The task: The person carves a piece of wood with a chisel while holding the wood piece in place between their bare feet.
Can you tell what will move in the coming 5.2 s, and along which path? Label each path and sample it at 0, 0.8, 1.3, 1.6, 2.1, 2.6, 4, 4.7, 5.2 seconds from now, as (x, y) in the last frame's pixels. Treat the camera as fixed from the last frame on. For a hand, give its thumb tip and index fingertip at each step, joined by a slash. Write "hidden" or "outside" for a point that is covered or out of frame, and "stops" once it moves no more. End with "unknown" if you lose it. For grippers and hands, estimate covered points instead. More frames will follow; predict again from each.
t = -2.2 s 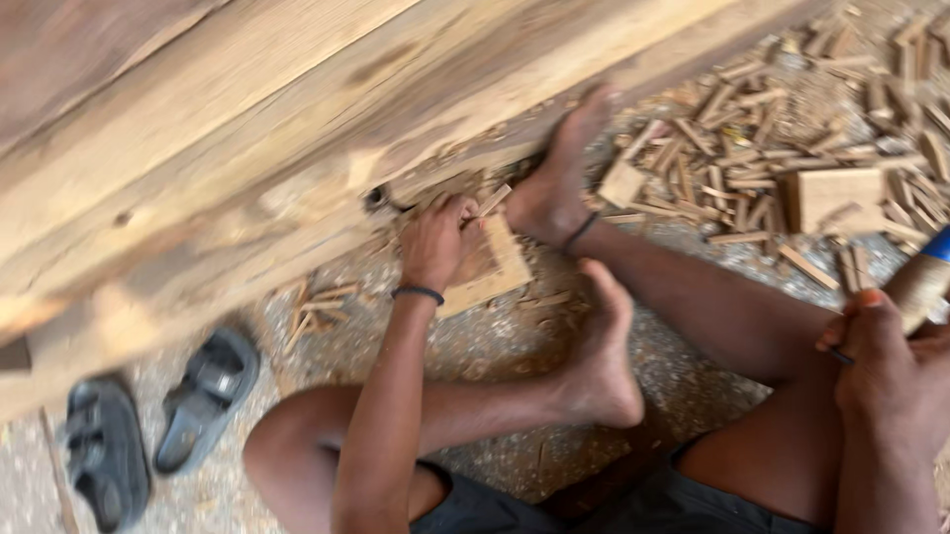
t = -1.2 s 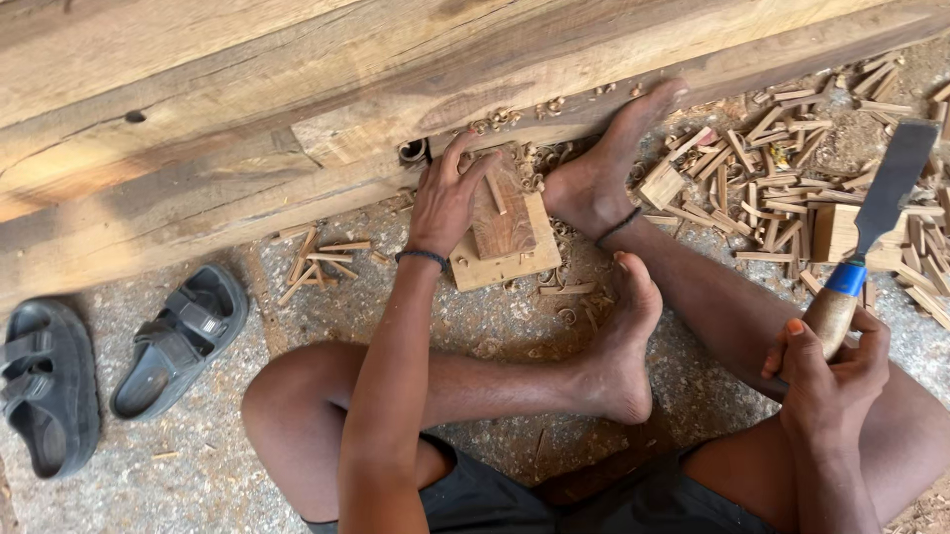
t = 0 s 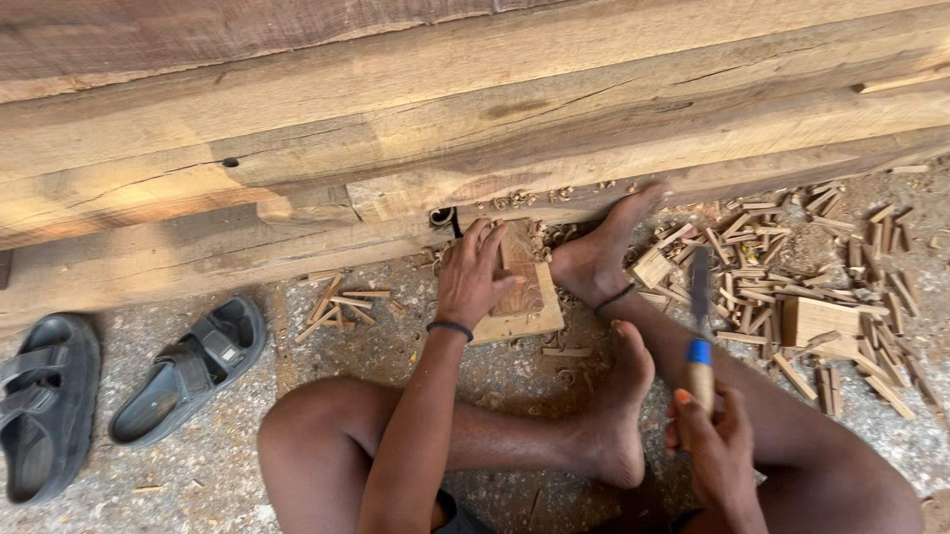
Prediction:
chisel with wooden handle and blue collar: (699, 346) (550, 350) (552, 350) (551, 349) (551, 348) (543, 346) (537, 325) (532, 293) (578, 334)
small thin wooden stick: (503, 255) (498, 235) stops
left hand: (523, 279)/(498, 222) (615, 354)/(577, 344) (613, 347)/(583, 345) (612, 347)/(584, 344) (608, 340)/(578, 343) (593, 295)/(577, 309) (596, 278)/(580, 289) (595, 252)/(574, 262) (643, 303)/(636, 296)
right hand: (685, 392)/(695, 377) (572, 385)/(567, 358) (575, 382)/(569, 359) (573, 383)/(569, 360) (571, 383)/(570, 360) (554, 377)/(556, 350) (540, 348)/(544, 322) (524, 313)/(533, 289) (593, 363)/(586, 334)

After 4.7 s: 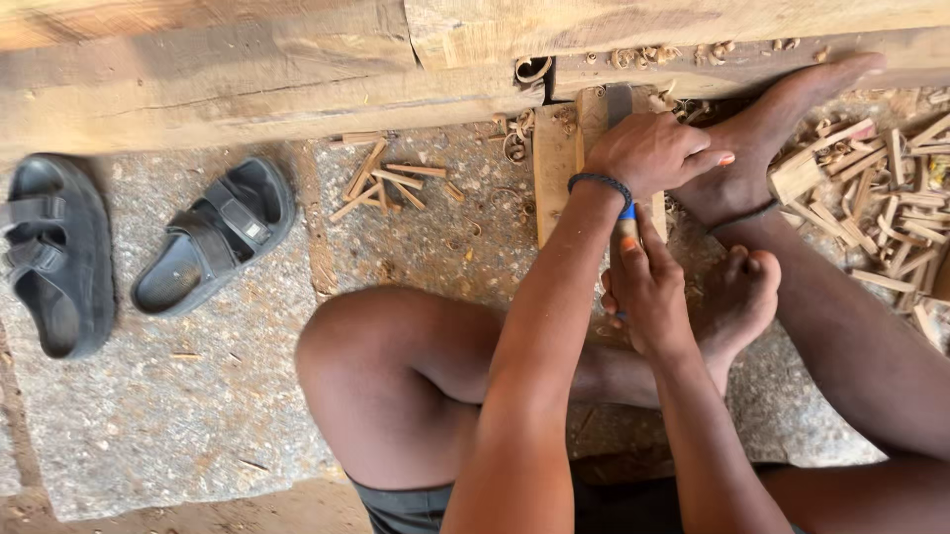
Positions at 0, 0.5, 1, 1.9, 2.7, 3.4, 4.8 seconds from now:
chisel with wooden handle and blue collar: (625, 203) (683, 267) (657, 286) (636, 248) (617, 193) (717, 234) (648, 279)
left hand: (724, 155)/(682, 163) (793, 243)/(772, 225) (757, 255)/(725, 246) (730, 213)/(691, 221) (711, 134)/(677, 134) (620, 165)/(600, 110) (740, 260)/(707, 234)
right hand: (623, 236)/(632, 201) (706, 314)/(696, 271) (682, 330)/(671, 289) (650, 298)/(647, 255) (631, 228)/(631, 190) (733, 282)/(731, 243) (674, 320)/(663, 284)

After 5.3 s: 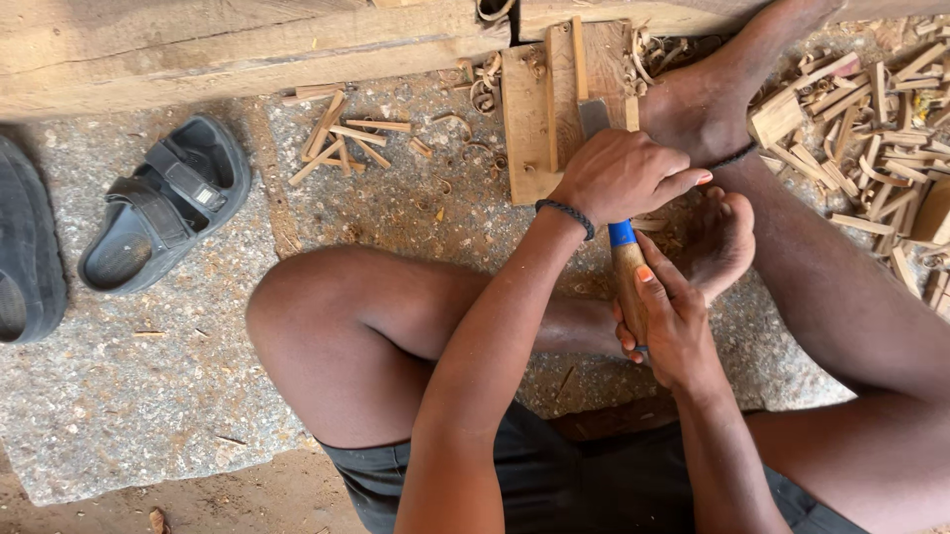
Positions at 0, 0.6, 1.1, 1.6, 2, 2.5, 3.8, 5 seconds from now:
chisel with wooden handle and blue collar: (619, 227) (595, 146) (658, 195) (635, 228) (629, 226) (617, 213) (635, 195) (613, 213)
left hand: (706, 180)/(654, 191) (689, 85)/(646, 93) (759, 154)/(728, 151) (730, 188)/(691, 194) (721, 178)/(676, 186) (700, 163)/(663, 174) (742, 142)/(711, 141) (703, 157)/(662, 173)
right hand: (644, 271)/(636, 232) (602, 182)/(603, 144) (678, 241)/(667, 201) (660, 273)/(650, 233) (655, 268)/(644, 231) (634, 262)/(626, 222) (654, 247)/(645, 202) (627, 261)/(620, 225)

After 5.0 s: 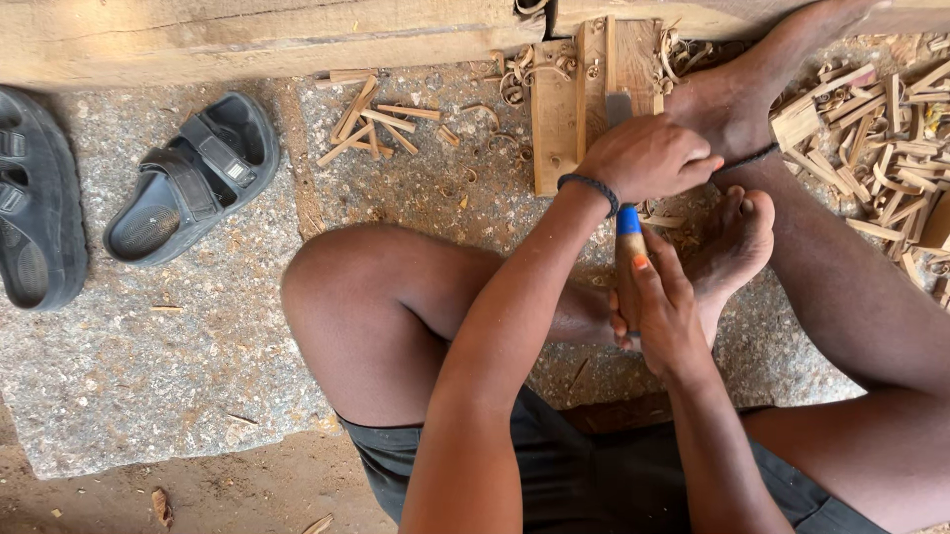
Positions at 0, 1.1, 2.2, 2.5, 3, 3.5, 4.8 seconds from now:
chisel with wooden handle and blue collar: (626, 214) (615, 136) (670, 219) (686, 227) (661, 238) (643, 228) (616, 176)
small thin wooden stick: (610, 55) hidden (600, 72) (600, 68) (602, 57) stops
left hand: (714, 163)/(673, 179) (713, 77)/(668, 92) (599, 113)/(587, 73) (598, 112)/(579, 61) (749, 217)/(759, 144) (728, 209)/(702, 178) (704, 119)/(670, 129)
right hand: (643, 258)/(635, 224) (624, 160)/(617, 141) (693, 265)/(674, 241) (706, 275)/(688, 252) (691, 276)/(670, 250) (676, 264)/(651, 245) (627, 224)/(621, 206)

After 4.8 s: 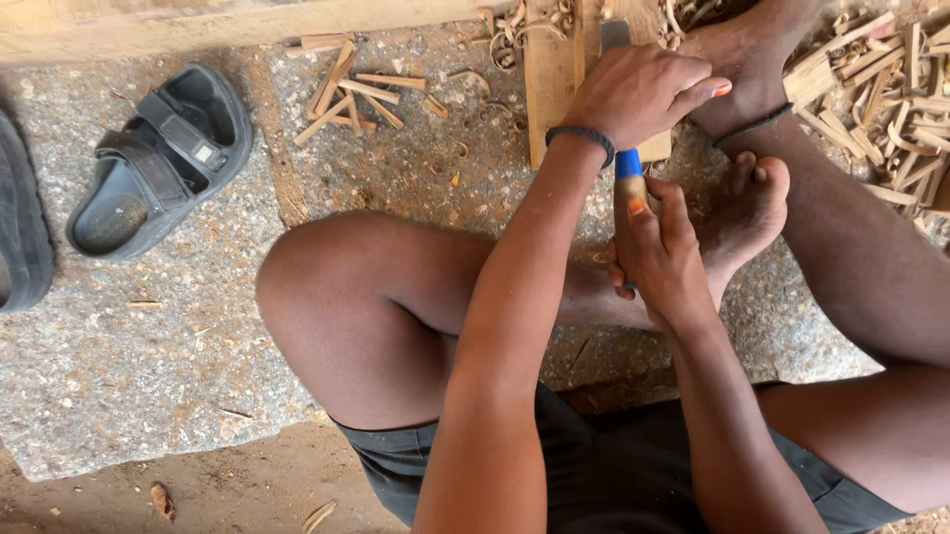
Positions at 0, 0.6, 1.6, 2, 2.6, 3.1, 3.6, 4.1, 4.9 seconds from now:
chisel with wooden handle and blue collar: (626, 156) (631, 118) (643, 108) (735, 137) (707, 194) (653, 206) (650, 203) (642, 197) (621, 155)
left hand: (724, 90)/(685, 101) (732, 51)/(691, 61) (620, 89)/(611, 36) (611, 84)/(590, 35) (611, 69)/(583, 29) (766, 153)/(738, 123) (758, 159)/(704, 159) (741, 150)/(686, 155) (720, 107)/(673, 113)
right hand: (640, 211)/(633, 190) (641, 161)/(628, 153) (692, 145)/(649, 155) (755, 179)/(723, 176) (721, 244)/(715, 217) (683, 255)/(666, 213) (684, 246)/(665, 209) (672, 246)/(658, 206) (642, 203)/(638, 162)

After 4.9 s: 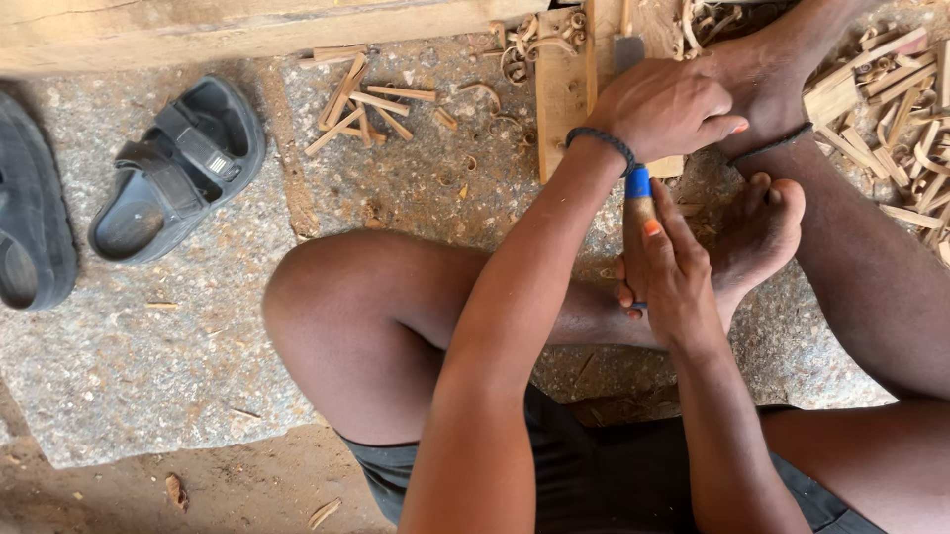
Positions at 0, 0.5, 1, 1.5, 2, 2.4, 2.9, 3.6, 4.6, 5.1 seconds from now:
chisel with wooden handle and blue collar: (637, 175) (632, 145) (648, 137) (705, 143) (709, 222) (687, 237) (672, 225) (648, 215) (642, 161) (785, 171)
small thin wooden stick: (626, 15) (630, 28) (633, 40) (636, 52) (633, 38) (641, 48) (641, 48) (641, 48) (645, 53) (648, 55)
left hand: (743, 128)/(694, 131) (746, 100)/(684, 98) (699, 121)/(688, 94) (649, 108)/(612, 37) (639, 87)/(611, 24) (774, 190)/(770, 133) (769, 187)/(709, 176) (741, 165)/(694, 164) (740, 91)/(700, 96) (645, 112)/(626, 73)
right hand: (656, 229)/(653, 184) (648, 187)/(647, 143) (685, 182)/(657, 164) (742, 193)/(709, 200) (731, 272)/(706, 242) (714, 286)/(692, 252) (704, 272)/(678, 241) (673, 262)/(655, 231) (656, 192)/(642, 169) (785, 232)/(754, 227)

